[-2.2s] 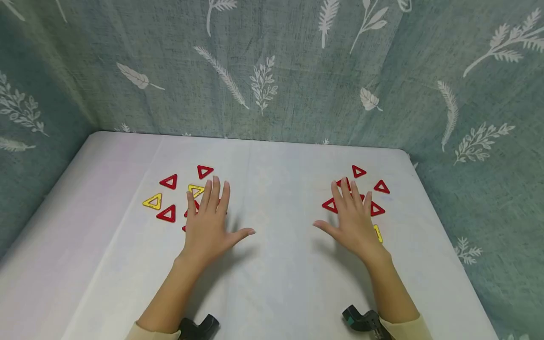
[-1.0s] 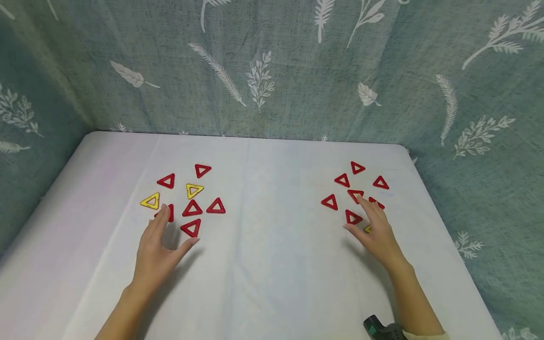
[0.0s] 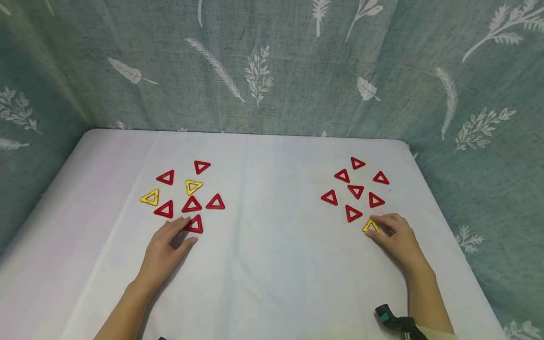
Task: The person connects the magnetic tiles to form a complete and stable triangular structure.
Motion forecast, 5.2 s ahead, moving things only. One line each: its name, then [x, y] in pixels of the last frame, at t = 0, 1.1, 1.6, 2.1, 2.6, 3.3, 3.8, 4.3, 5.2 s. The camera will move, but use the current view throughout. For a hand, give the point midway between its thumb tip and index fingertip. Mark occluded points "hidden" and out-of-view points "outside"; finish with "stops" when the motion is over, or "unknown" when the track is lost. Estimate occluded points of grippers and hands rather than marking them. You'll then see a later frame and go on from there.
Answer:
red triangular magnetic tile: [196, 225] [225, 237] [242, 233] [261, 229] [269, 227] [268, 223] stops
yellow triangular magnetic tile: [371, 227] [342, 238] [309, 237] [292, 233] [282, 227] stops
left hand: [187, 229] [220, 238] [237, 232] [258, 229] [267, 225] stops
right hand: [360, 225] [334, 239] [302, 237] [284, 234] [274, 228] [277, 228] [298, 227] [331, 216] [342, 216]

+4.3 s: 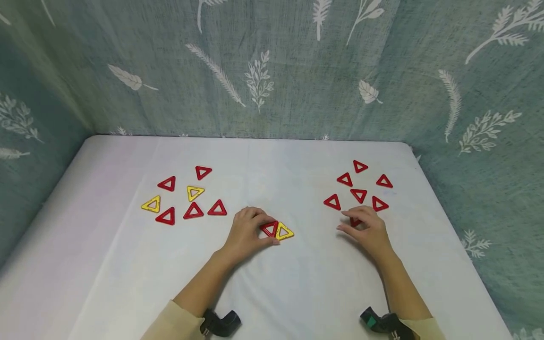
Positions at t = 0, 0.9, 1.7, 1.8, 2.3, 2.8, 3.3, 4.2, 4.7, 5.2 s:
red triangular magnetic tile: [355, 221] [353, 218] [326, 226] [323, 225] [306, 227] [296, 228] [295, 228] [293, 223] [293, 222] [289, 218]
right hand: [334, 221] [344, 220] [318, 227] [314, 227] [298, 229] [288, 229] [286, 231] [296, 222] [322, 202] [324, 201]

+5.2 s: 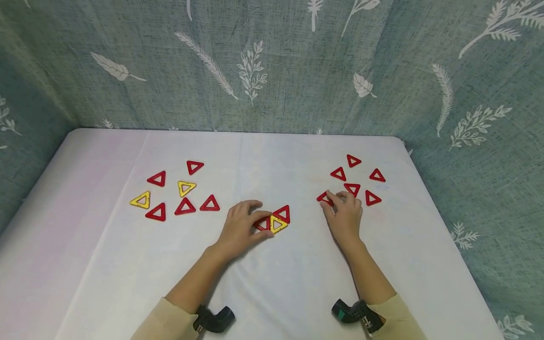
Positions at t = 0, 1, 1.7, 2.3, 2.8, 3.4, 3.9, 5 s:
red triangular magnetic tile: [264, 224] [264, 225] [265, 225] [269, 228] [267, 240] [268, 242] stops
red triangular magnetic tile: [283, 213] [276, 207] [275, 207] [276, 208] [270, 217] [266, 218] [265, 219] [269, 221]
red triangular magnetic tile: [326, 198] [310, 208] [295, 220] [290, 224] [288, 229] [286, 225] stops
left hand: [265, 224] [261, 224] [261, 224] [260, 223] [257, 216] [257, 218] [256, 219] [259, 222]
right hand: [317, 196] [302, 206] [287, 219] [281, 223] [279, 229] stops

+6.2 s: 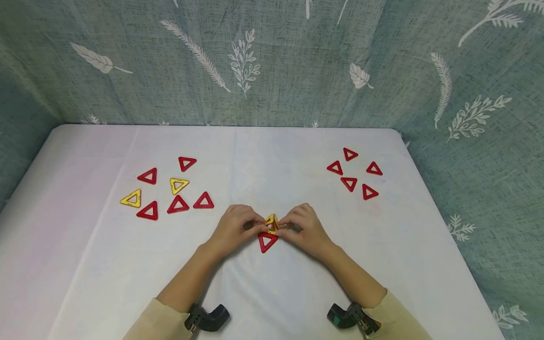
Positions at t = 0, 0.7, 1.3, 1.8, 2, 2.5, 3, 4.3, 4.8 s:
red triangular magnetic tile: [267, 241] [264, 240] [268, 242] [267, 245] [268, 245] [270, 236] [273, 232] [276, 227] [275, 228]
red triangular magnetic tile: [269, 222] [268, 222] [265, 223] [262, 225] stops
red triangular magnetic tile: [275, 222] [276, 223] [275, 223] [272, 225] [272, 225] [266, 222] [262, 221] stops
right hand: [271, 230] [270, 231] [271, 229] [262, 239] [262, 240] [267, 232] [268, 230] [274, 229] [269, 230]

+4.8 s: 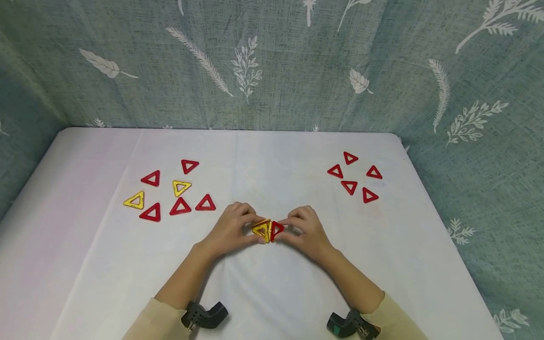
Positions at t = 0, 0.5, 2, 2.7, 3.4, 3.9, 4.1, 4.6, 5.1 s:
red triangular magnetic tile: [261, 230] [266, 233] [269, 231] [269, 229] [269, 229] [270, 232] [269, 231] [269, 231] [271, 224]

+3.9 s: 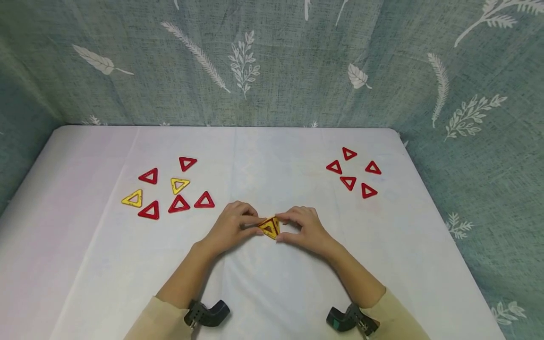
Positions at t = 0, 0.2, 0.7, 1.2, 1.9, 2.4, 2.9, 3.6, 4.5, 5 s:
red triangular magnetic tile: [275, 227] [274, 226] [275, 226] [274, 220] [274, 207] [274, 187] [274, 166] [270, 152] stops
yellow triangular magnetic tile: [271, 228] [271, 227] [271, 227] [272, 222] [273, 208] [273, 188] [272, 167] [268, 153] stops
red triangular magnetic tile: [269, 229] [268, 228] [268, 228] [270, 221] [272, 207] [272, 187] [272, 166] [267, 152] stops
red triangular magnetic tile: [270, 222] [271, 223] [271, 222] [272, 217] [273, 204] [273, 185] [272, 164] [268, 150] stops
left hand: [257, 227] [257, 227] [256, 226] [258, 223] [260, 208] [260, 189] [259, 168] [255, 154] [249, 170] [245, 196]
right hand: [269, 228] [269, 228] [269, 229] [271, 223] [271, 209] [270, 189] [270, 167] [267, 154] [273, 167] [285, 186]

